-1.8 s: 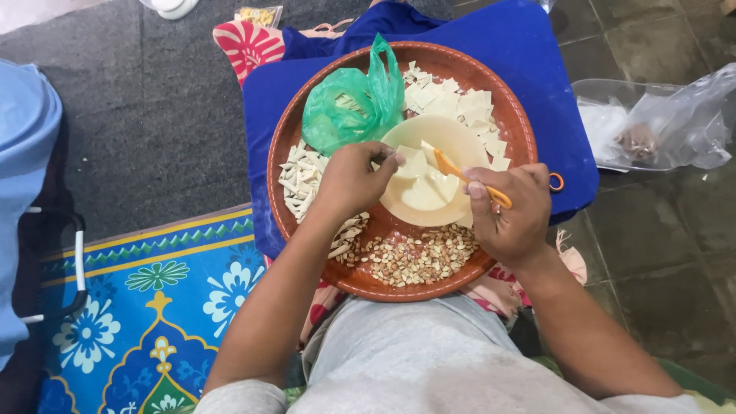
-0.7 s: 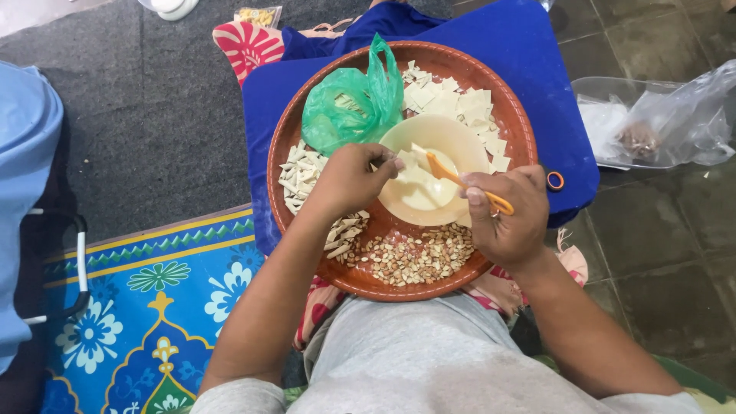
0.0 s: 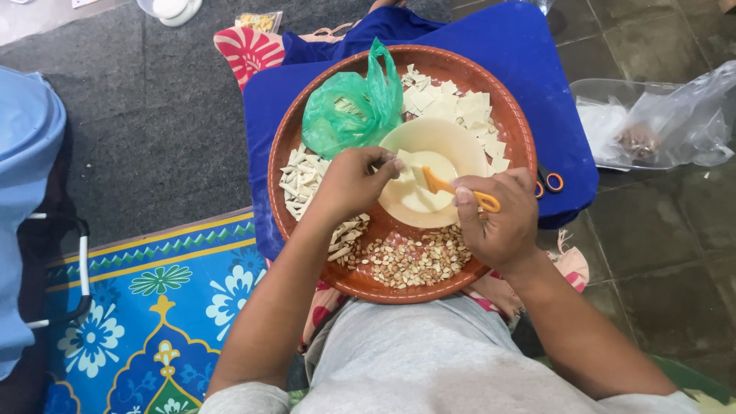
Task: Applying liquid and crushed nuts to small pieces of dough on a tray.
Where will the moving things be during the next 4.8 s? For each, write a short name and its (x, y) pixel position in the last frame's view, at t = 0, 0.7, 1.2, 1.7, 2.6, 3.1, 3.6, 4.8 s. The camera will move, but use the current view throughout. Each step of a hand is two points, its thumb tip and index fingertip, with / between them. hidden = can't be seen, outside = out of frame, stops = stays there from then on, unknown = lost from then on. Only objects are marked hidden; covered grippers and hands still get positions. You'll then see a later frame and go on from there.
orange pastry brush: (453, 190) (447, 176) (476, 172) stops
small piece of pale dough: (409, 166) (412, 168) (410, 177) (403, 198) (405, 195) (404, 198) (402, 199) (398, 205)
left hand: (393, 169)/(393, 172) (401, 165)/(401, 165) (397, 177)/(402, 186) (397, 199)/(405, 198) (391, 208)/(409, 197) (401, 215)/(404, 201) (395, 209)/(403, 199) (393, 216)/(394, 208)
right hand: (461, 189)/(456, 184) (456, 185)/(452, 176) (482, 159)/(501, 140) (411, 209)/(404, 197) (411, 203)/(415, 194) (411, 204)/(411, 201) (403, 212)/(406, 206) (405, 219)/(403, 208)

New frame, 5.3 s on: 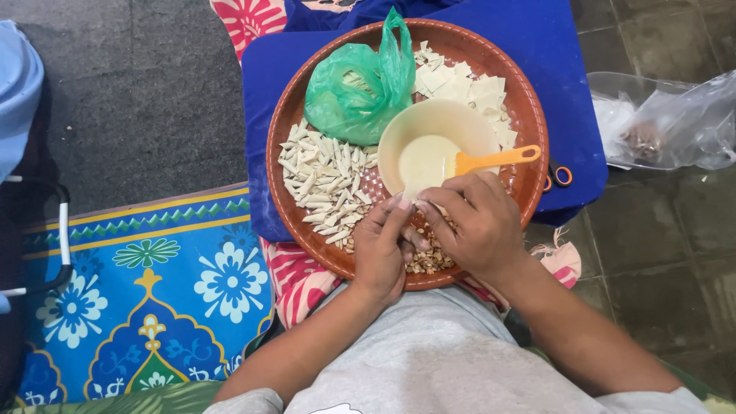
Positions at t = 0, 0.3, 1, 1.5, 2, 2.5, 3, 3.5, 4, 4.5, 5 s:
left hand: (405, 205)/(408, 198) (401, 204)/(410, 197) (410, 209)/(410, 199) (409, 205)/(407, 193) (416, 211)/(408, 195) (414, 208)/(412, 198) (415, 207)/(419, 199) (407, 204)/(416, 188) (407, 211)/(421, 190) (417, 214)/(413, 191) (424, 219)/(418, 207)
right hand: (422, 198)/(423, 194) (422, 197)/(424, 192) (424, 199)/(425, 191) (420, 200)/(423, 190) (429, 202)/(427, 196) (428, 202)/(426, 195) (431, 200)/(431, 196) (428, 204)/(425, 190) (434, 201)/(435, 190) (434, 204)/(431, 192) (438, 206)/(438, 201)

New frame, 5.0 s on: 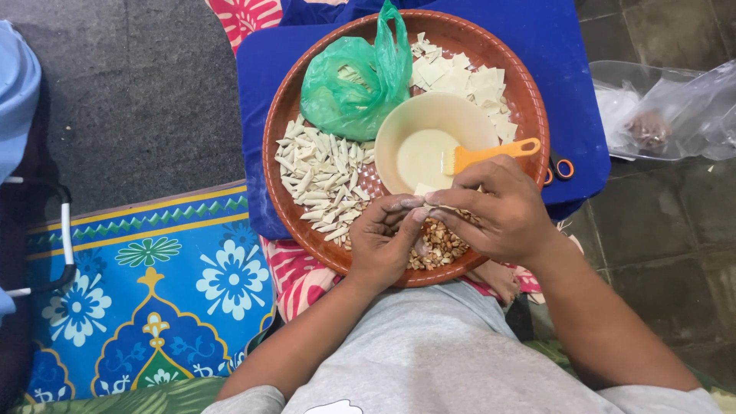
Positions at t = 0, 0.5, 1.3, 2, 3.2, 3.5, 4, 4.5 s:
small piece of pale dough: (424, 194) (429, 211) (434, 214) (429, 210) (427, 220) (424, 218) (418, 202) (419, 205)
left hand: (422, 215)/(417, 204) (429, 228)/(423, 217) (431, 225)/(416, 196) (422, 229)/(407, 190) (430, 227)/(406, 188) (425, 225)/(399, 186) (414, 217)/(379, 172) (417, 212)/(388, 165)
right hand: (436, 203)/(436, 198) (439, 224)/(441, 217) (441, 219)/(438, 220) (440, 214)/(439, 203) (441, 219)/(443, 208) (439, 218)/(440, 212) (442, 215)/(433, 207) (443, 210)/(434, 201)

